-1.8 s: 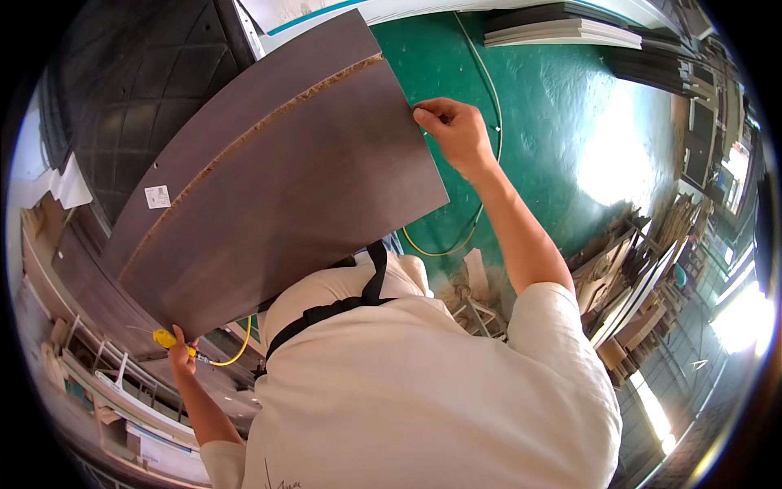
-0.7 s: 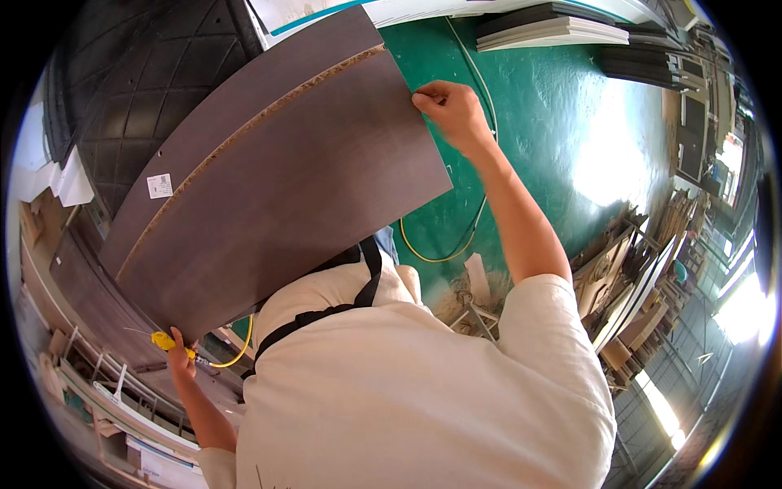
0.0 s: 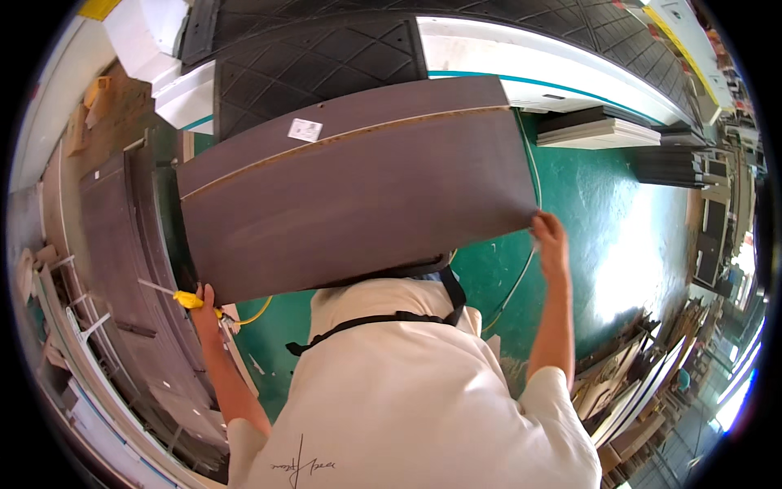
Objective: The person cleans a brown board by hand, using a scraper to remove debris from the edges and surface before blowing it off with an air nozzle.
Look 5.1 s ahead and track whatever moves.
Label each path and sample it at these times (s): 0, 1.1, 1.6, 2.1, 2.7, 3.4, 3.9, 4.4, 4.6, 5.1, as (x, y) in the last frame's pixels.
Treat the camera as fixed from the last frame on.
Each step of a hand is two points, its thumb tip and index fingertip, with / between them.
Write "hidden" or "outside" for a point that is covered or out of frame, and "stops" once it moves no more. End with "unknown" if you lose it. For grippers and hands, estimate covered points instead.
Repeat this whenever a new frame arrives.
brown wooden board: (354, 183) (334, 189) (354, 173) (346, 177) (327, 179) (327, 179) (350, 173) (363, 173) (362, 180) (362, 186)
yellow air nozzle gun with hose: (188, 300) (172, 228) (194, 287) (191, 298) (223, 298) (200, 296) (193, 269) (191, 290) (193, 297) (197, 286)
small metal scraper blade: hidden hidden hidden hidden hidden hidden hidden (496, 190) (483, 86) (428, 64)
left hand: (204, 289)/(202, 286) (192, 225)/(195, 231) (212, 280)/(216, 281) (208, 289)/(212, 290) (233, 289)/(240, 289) (213, 294)/(219, 294) (212, 269)/(215, 272) (211, 283)/(208, 298) (211, 286)/(210, 305) (221, 280)/(216, 295)
right hand: (536, 220)/(533, 214) (474, 86)/(472, 89) (308, 122)/(307, 121) (485, 64)/(488, 66) (212, 139)/(220, 136) (227, 293)/(227, 290) (493, 204)/(498, 206) (511, 195)/(508, 183) (496, 90)/(490, 83) (436, 59)/(432, 61)

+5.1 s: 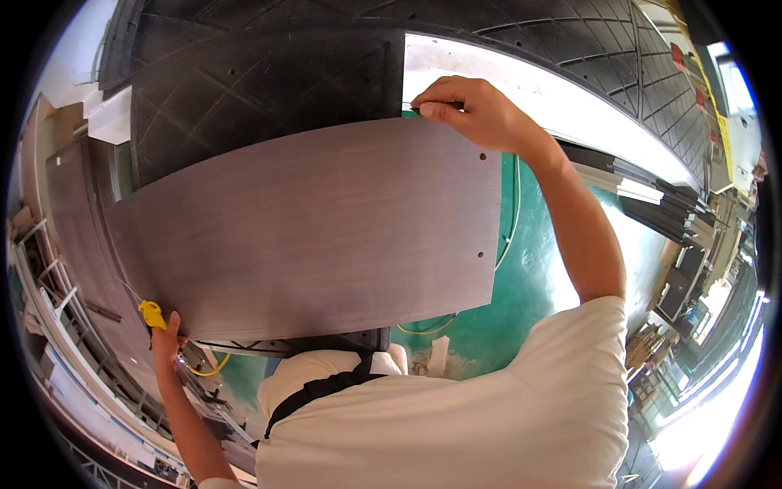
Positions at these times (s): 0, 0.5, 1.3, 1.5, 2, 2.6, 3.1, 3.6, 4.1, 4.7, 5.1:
brown wooden board: (312, 230) (321, 234) (315, 232) (315, 233) (315, 228) (304, 225) (268, 226) (268, 226) (282, 207) (270, 203) (288, 191)
yellow air nozzle gun with hose: (152, 315) (152, 318) (152, 315) (151, 316) (150, 313) (161, 318) (187, 367) (173, 298) (237, 255) (454, 360) (350, 394)
left hand: (173, 311)/(170, 320) (174, 315)/(171, 326) (175, 310)/(171, 321) (173, 310)/(171, 322) (173, 309)/(167, 316) (178, 310)/(173, 311) (211, 355)/(210, 354) (174, 315)/(199, 311) (153, 267)/(170, 248) (173, 305)/(183, 285) (290, 352)/(287, 334)
right hand: (429, 106)/(423, 102) (415, 115)/(416, 114) stops

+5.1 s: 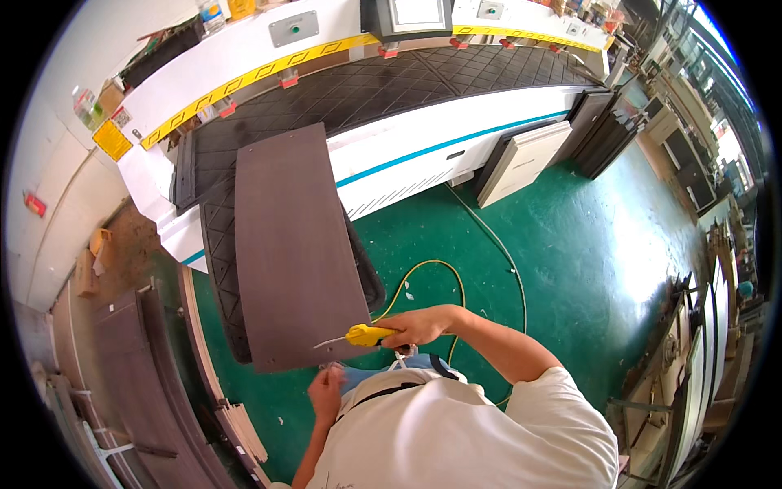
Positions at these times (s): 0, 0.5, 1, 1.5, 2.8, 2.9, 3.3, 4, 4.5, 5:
brown wooden board: (297, 248) (296, 238) (302, 224) (283, 177) (278, 160) (276, 163) (272, 159) (278, 166) stops
yellow air nozzle gun with hose: (367, 335) (430, 320) (412, 237) (355, 195) (327, 69) (328, 108) (314, 179) (437, 220) (342, 227) (357, 270)
left hand: (327, 368)/(327, 366) (345, 350)/(301, 336) (362, 328)/(320, 311) (342, 257)/(303, 241) (340, 234)/(302, 218) (340, 233)/(303, 217) (333, 231)/(299, 217) (318, 248)/(293, 236) (362, 227)/(350, 224) (364, 277)/(360, 303)
right hand: (387, 346)/(386, 343) (445, 329)/(441, 330) (419, 262)/(403, 253) (367, 198)/(349, 207) (323, 93)/(320, 90) (328, 124)/(326, 125) (323, 187)/(328, 194) (451, 230)/(445, 233) (396, 210)/(382, 223) (450, 210)/(447, 221)

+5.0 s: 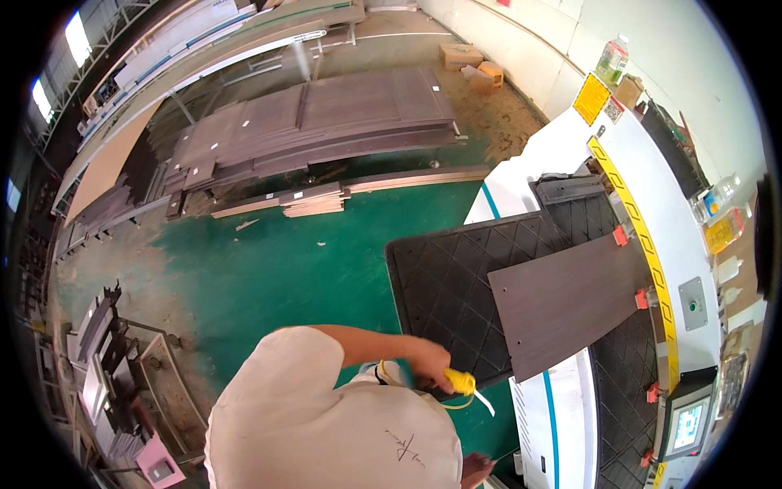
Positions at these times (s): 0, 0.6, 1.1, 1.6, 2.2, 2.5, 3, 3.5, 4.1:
yellow air nozzle gun with hose: (459, 383) (465, 272) (449, 296) (450, 293) (449, 292) (459, 295) (455, 296) (455, 312) (535, 383)
left hand: (451, 389)/(426, 379) (475, 294)/(473, 299) (457, 315)/(457, 315) (454, 309)/(450, 313) (452, 307)/(448, 311) (461, 311)/(457, 315) (458, 311)/(453, 316) (458, 329)/(441, 331) (529, 389)/(520, 397)
right hand: (491, 459)/(481, 454) (455, 456)/(462, 450) (432, 456)/(430, 453) (412, 441)/(415, 437) (422, 413)/(424, 408) (423, 417)/(423, 413) (418, 430)/(419, 427) (428, 459)/(430, 456) (523, 399)/(524, 382)

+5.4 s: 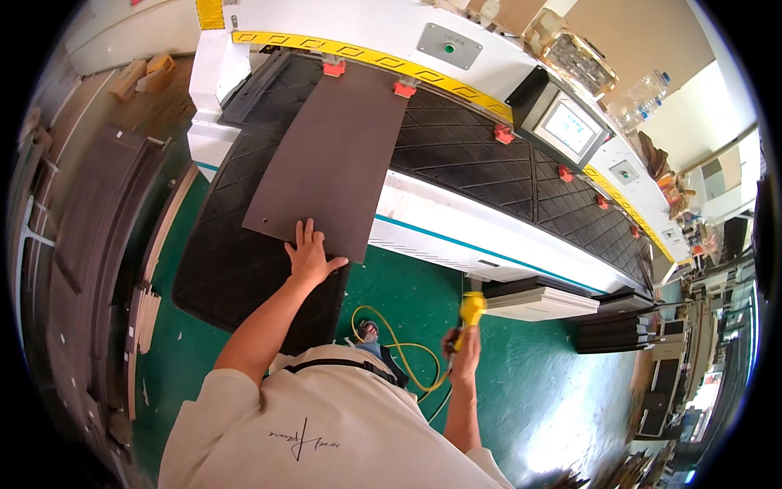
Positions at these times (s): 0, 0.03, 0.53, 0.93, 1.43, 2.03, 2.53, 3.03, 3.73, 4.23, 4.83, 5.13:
brown wooden board: (330, 161) (330, 161) (299, 212) (255, 273) (268, 279) (257, 274) (315, 261) (377, 213) (331, 183) (335, 157) stops
yellow air nozzle gun with hose: (472, 309) (454, 311) (380, 295) (396, 282) (384, 251) (380, 246) (471, 269) (445, 314) (359, 289) (411, 276) (451, 136) (457, 93)
left hand: (340, 260)/(320, 238) (340, 259)/(320, 238) (263, 317)/(254, 316) (159, 354)/(153, 355) (152, 331)/(147, 332) (150, 322)/(143, 321) (203, 260)/(192, 255) (361, 259)/(354, 236) (327, 307)/(302, 268) (343, 263)/(316, 224) (335, 262)/(312, 225) (333, 263)/(313, 226)
right hand: (469, 328)/(452, 331) (459, 327)/(443, 332) (391, 310)/(389, 296) (402, 293)/(402, 287) (390, 264)/(392, 260) (377, 267)/(380, 260) (453, 287)/(456, 280) (420, 328)/(424, 322) (353, 298)/(374, 271) (395, 286)/(398, 287) (432, 166)/(437, 144) (437, 117)/(444, 104)

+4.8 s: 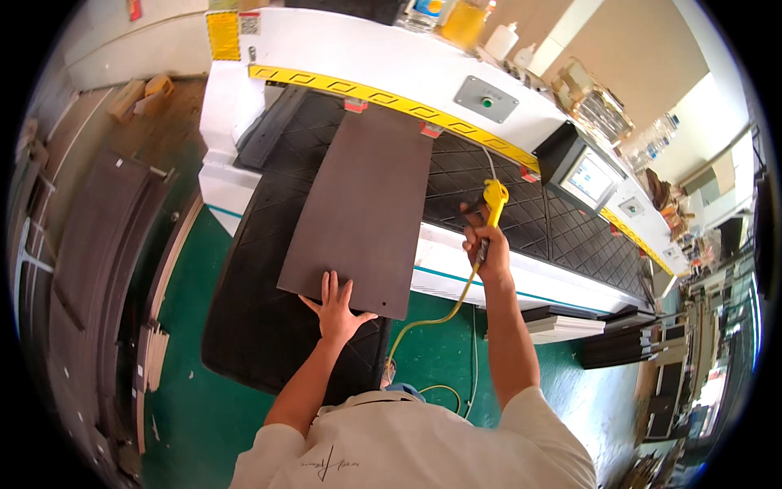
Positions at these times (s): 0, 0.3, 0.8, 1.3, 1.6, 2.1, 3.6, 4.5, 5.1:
yellow air nozzle gun with hose: (494, 198) (499, 153) (448, 218) (540, 324) (491, 357) (416, 360) (393, 365) (398, 368) (398, 368)
left hand: (373, 317)/(351, 282) (372, 317)/(351, 283) (370, 316)/(349, 282) (369, 311)/(342, 279) (361, 310)/(336, 277) (334, 301)/(296, 273) (336, 302)/(301, 275) (334, 301)/(302, 276) (334, 303)/(316, 282)
right hand: (477, 229)/(478, 205) (481, 178)/(485, 163) (438, 243)/(439, 239) (532, 322)/(521, 328) (503, 366)/(479, 373) (425, 372)/(417, 381) (400, 378)/(398, 385) (405, 381)/(403, 384) (405, 381)/(406, 389)

